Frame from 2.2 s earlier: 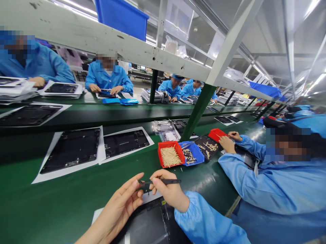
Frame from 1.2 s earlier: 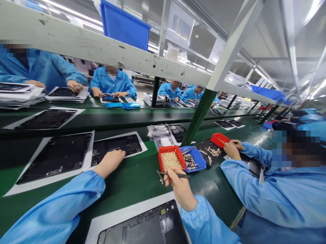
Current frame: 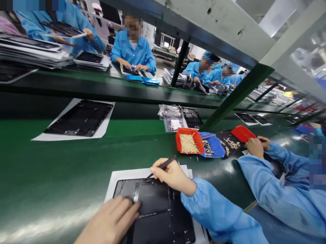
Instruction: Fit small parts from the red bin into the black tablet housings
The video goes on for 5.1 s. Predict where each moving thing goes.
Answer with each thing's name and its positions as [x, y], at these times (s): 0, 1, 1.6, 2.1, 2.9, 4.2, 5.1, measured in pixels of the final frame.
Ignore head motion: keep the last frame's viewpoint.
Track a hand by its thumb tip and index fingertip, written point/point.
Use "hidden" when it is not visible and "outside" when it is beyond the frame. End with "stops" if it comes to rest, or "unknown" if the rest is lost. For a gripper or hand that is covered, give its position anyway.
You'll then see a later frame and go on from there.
black tweezers: [163, 166] [147, 178] [146, 181] [155, 173] [155, 171] [151, 181] [153, 179]
right hand: [150, 170]/[151, 174] [134, 181]/[133, 183] [134, 182]/[132, 185] [145, 172]/[144, 177] [144, 173]/[142, 177] [142, 179]/[138, 183] [143, 177]/[140, 181]

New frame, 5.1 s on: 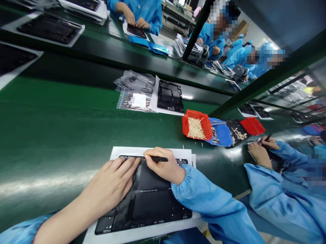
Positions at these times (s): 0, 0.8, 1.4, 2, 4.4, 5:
black tweezers: [156, 159] [163, 152] [161, 154] [162, 157] [217, 141] [156, 159]
black tablet housing with white sheet: [145, 195] [146, 194] [147, 193] [146, 194] [158, 183] [147, 196]
left hand: [131, 174]/[141, 161] [132, 173]/[143, 158] [133, 172]/[144, 158] [132, 173]/[144, 159] [127, 160]/[133, 157] [130, 161]/[133, 161]
right hand: [146, 156]/[142, 159] [151, 152]/[148, 156] [152, 153]/[149, 156] [154, 154]/[151, 158] [217, 135]/[207, 137] [143, 158]/[140, 161]

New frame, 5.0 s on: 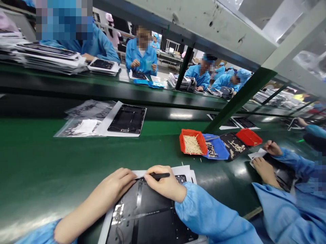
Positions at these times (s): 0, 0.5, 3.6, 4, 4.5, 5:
black tweezers: [157, 176] [154, 182] hidden hidden hidden hidden
black tablet housing with white sheet: [150, 213] [141, 208] [181, 119] [196, 118] stops
left hand: [134, 181]/[137, 181] [135, 180]/[136, 182] [158, 121]/[151, 122] [164, 144]/[161, 139] [164, 150]/[165, 147] [164, 150]/[164, 148]
right hand: [146, 176]/[143, 179] [143, 183]/[141, 184] [233, 146]/[220, 142] [214, 147]/[211, 148] [215, 151]/[213, 151] [215, 152]/[212, 151]

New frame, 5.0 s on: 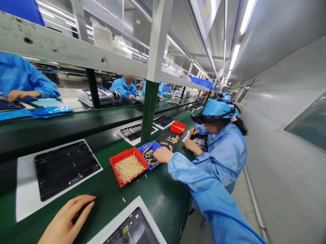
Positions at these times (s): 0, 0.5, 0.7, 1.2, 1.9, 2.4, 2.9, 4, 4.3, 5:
black tweezers: hidden hidden [159, 149] [142, 171] [141, 166] [141, 168] [138, 177] [142, 169] [135, 182] [144, 166]
small thin strip part: hidden hidden [150, 149] [129, 174] [127, 175] [128, 175] [127, 179] [133, 178] [127, 180] [107, 194]
left hand: [93, 205]/[95, 199] [91, 204]/[93, 199] [104, 191]/[105, 188] [128, 175]/[127, 182] [130, 176]/[127, 184] [129, 177]/[128, 178] [126, 177]/[127, 178] [135, 181]/[132, 191] [129, 175]/[128, 185] [104, 215]/[108, 206]
right hand: [159, 157]/[158, 158] [157, 153]/[157, 153] [153, 149]/[151, 149] [132, 168]/[130, 166] [129, 172]/[132, 176] [129, 172]/[132, 177] [131, 177]/[131, 182] [134, 170]/[134, 174] [130, 178]/[129, 178] [140, 166]/[136, 163]

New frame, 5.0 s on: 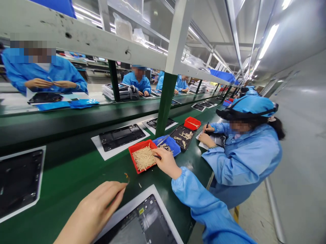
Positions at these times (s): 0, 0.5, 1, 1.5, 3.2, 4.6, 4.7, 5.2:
black tweezers: [158, 157] [142, 183] [141, 185] [140, 193] [120, 216] [113, 242] [113, 242] [113, 240]
black tablet housing with white sheet: [121, 137] [121, 137] [121, 137] [121, 137] outside outside outside outside
small thin strip part: [127, 178] [116, 211] [117, 202] [119, 208] outside hidden hidden hidden
left hand: [124, 195]/[127, 188] [95, 228]/[116, 210] [103, 219]/[112, 204] [113, 206]/[119, 209] outside outside outside outside
right hand: [154, 157]/[151, 154] [125, 188]/[128, 193] [126, 187]/[126, 191] [124, 195]/[124, 198] [102, 233]/[108, 234] outside outside outside

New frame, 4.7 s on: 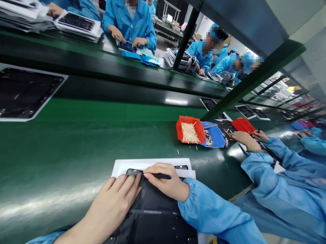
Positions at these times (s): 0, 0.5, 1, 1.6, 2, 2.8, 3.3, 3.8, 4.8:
black tweezers: [158, 176] [158, 174] [163, 170] [164, 167] [164, 165] [164, 164] [163, 168] [164, 171] [163, 184]
black tablet housing with white sheet: [152, 211] [152, 210] [155, 209] [158, 209] [160, 207] [164, 206] [161, 207] [159, 208] [156, 208]
left hand: [135, 185]/[140, 175] [136, 186]/[139, 175] [137, 185]/[139, 172] [131, 190]/[141, 180] [134, 191]/[143, 177] [137, 190]/[145, 175] stops
right hand: [145, 176]/[141, 176] [145, 173]/[142, 175] [151, 168]/[150, 175] [153, 167]/[150, 172] [153, 165]/[151, 169] [153, 165]/[152, 167] [154, 167]/[150, 170] [155, 169]/[152, 173] [152, 179]/[147, 181]

